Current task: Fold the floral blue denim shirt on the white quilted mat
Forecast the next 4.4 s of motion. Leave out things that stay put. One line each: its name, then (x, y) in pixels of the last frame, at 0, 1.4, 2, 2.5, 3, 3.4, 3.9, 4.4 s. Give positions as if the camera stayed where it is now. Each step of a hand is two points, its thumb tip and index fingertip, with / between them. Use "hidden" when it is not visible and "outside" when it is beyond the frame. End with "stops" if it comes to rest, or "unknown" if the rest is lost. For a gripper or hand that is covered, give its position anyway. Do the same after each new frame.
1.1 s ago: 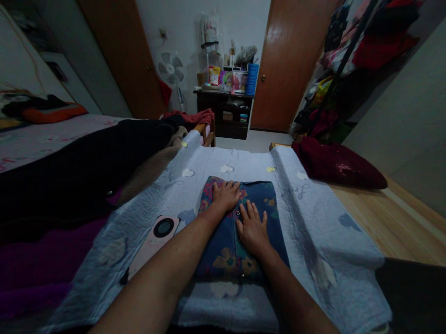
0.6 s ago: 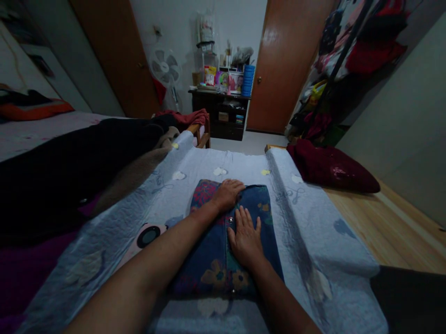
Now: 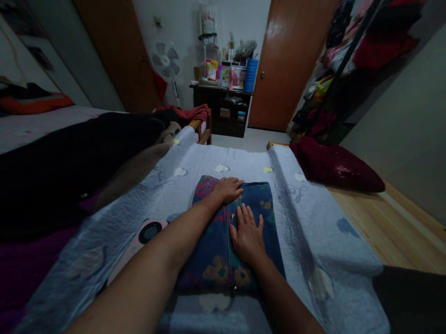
left hand: (243, 190)/(244, 181) (226, 248)/(230, 229) (225, 250)/(226, 230) (226, 255)/(225, 235) (234, 267)/(235, 241) (235, 270)/(236, 243) (235, 239)/(235, 218) unknown
right hand: (231, 225)/(237, 208) (233, 244)/(232, 225) (238, 265)/(243, 240) (250, 254)/(254, 234) (240, 238)/(245, 218) (242, 228)/(248, 211) (235, 217)/(235, 202) (238, 199)/(240, 190)

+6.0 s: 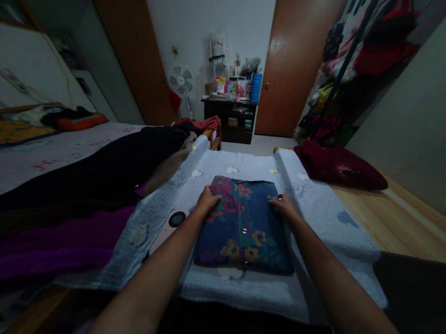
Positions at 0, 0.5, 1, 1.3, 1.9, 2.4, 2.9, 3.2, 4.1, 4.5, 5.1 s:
floral blue denim shirt: (244, 220) (244, 219) (245, 219) (244, 219) (248, 207) (249, 171) (250, 157) (252, 162) (245, 227) stops
left hand: (223, 196)/(215, 187) (227, 191)/(225, 188) (227, 194)/(226, 194) (229, 195)/(229, 193) (228, 184)/(227, 180) (232, 155)/(230, 150) (233, 146)/(230, 141) (231, 157)/(227, 150) (209, 249)/(206, 236) (216, 258)/(216, 258) (233, 255)/(239, 256)
right hand: (269, 201)/(272, 197) (264, 195)/(264, 194) (265, 198)/(264, 199) (263, 198)/(263, 197) (270, 187)/(270, 183) (272, 158)/(271, 153) (272, 149)/(273, 144) (277, 163)/(279, 157) (282, 256)/(284, 247) (304, 262)/(299, 258) (295, 266)/(292, 264)

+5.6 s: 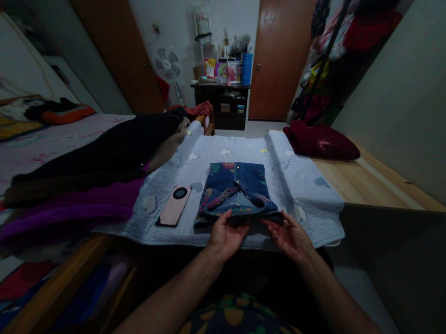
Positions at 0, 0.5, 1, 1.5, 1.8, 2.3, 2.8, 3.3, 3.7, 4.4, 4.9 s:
left hand: (232, 210)/(236, 208) (230, 216)/(228, 215) (235, 232)/(231, 236) (219, 233)/(226, 208) (208, 227)/(213, 205) (201, 221)/(209, 206) (200, 211)/(210, 204) (215, 234)/(226, 213) (221, 215)/(224, 215) (223, 230)/(233, 220) (225, 223)/(235, 219)
right hand: (278, 213)/(271, 212) (275, 223)/(279, 214) (275, 218)/(275, 223) (246, 225)/(244, 208) (259, 233)/(251, 208) (268, 226)/(256, 211) (270, 214)/(258, 209) (267, 222)/(253, 207) (258, 225)/(253, 202) (262, 230)/(249, 216) (260, 222)/(256, 204)

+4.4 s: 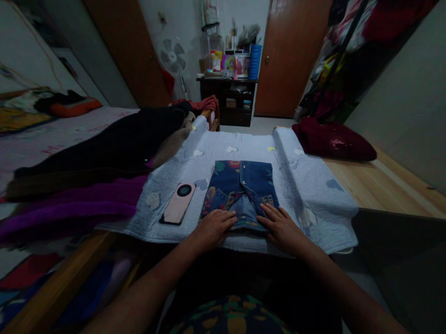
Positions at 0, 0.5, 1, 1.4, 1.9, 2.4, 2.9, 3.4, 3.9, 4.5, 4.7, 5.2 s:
left hand: (228, 231)/(239, 221) (230, 224)/(241, 220) (228, 229)/(234, 228) (243, 215)/(249, 213) (247, 232)/(252, 211) (243, 200)/(246, 203) (244, 200)/(246, 205) (242, 228)/(247, 219) (219, 205)/(227, 198) (238, 201)/(239, 192) (241, 205)/(239, 192) (245, 194)/(245, 182)
right hand: (269, 233)/(256, 217) (267, 225)/(264, 206) (267, 228)/(255, 223) (265, 221)/(262, 212) (268, 219)/(261, 211) (265, 213)/(263, 197) (272, 208)/(263, 201) (281, 225)/(263, 214) (252, 220)/(251, 204) (248, 199)/(245, 186) (242, 205)/(243, 189) (253, 190)/(247, 188)

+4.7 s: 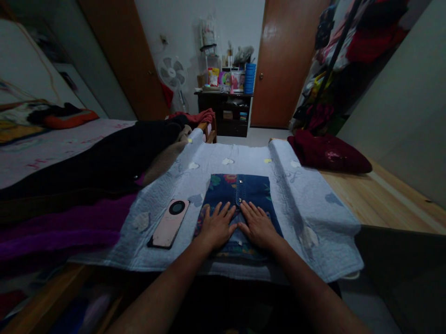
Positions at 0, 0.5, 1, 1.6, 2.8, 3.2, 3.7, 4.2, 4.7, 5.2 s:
left hand: (237, 224)/(235, 209) (242, 212)/(242, 198) (241, 211)/(238, 194) (234, 186)/(227, 176) (241, 188)/(242, 179) (244, 189)/(241, 178) (240, 183)/(237, 175) (232, 179)/(229, 175) stops
right hand: (238, 224)/(239, 206) (250, 207)/(243, 205) (241, 188)/(244, 177) (241, 188)/(247, 177) (247, 187)/(248, 177) (245, 186)/(251, 177) (245, 188)/(251, 178) (243, 187)/(245, 178) (235, 180)/(235, 174) (233, 183)/(236, 175)

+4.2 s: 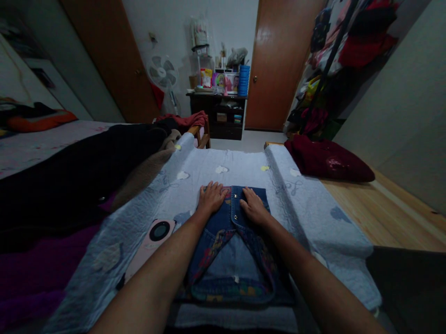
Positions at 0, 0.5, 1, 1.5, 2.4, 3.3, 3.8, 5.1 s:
right hand: (240, 202)/(242, 190) (230, 194)/(230, 186) (227, 198)/(231, 186) (228, 211)/(231, 195) (229, 200)/(230, 189) (244, 194)/(249, 186) (251, 205)/(253, 196) (263, 236)/(266, 220)

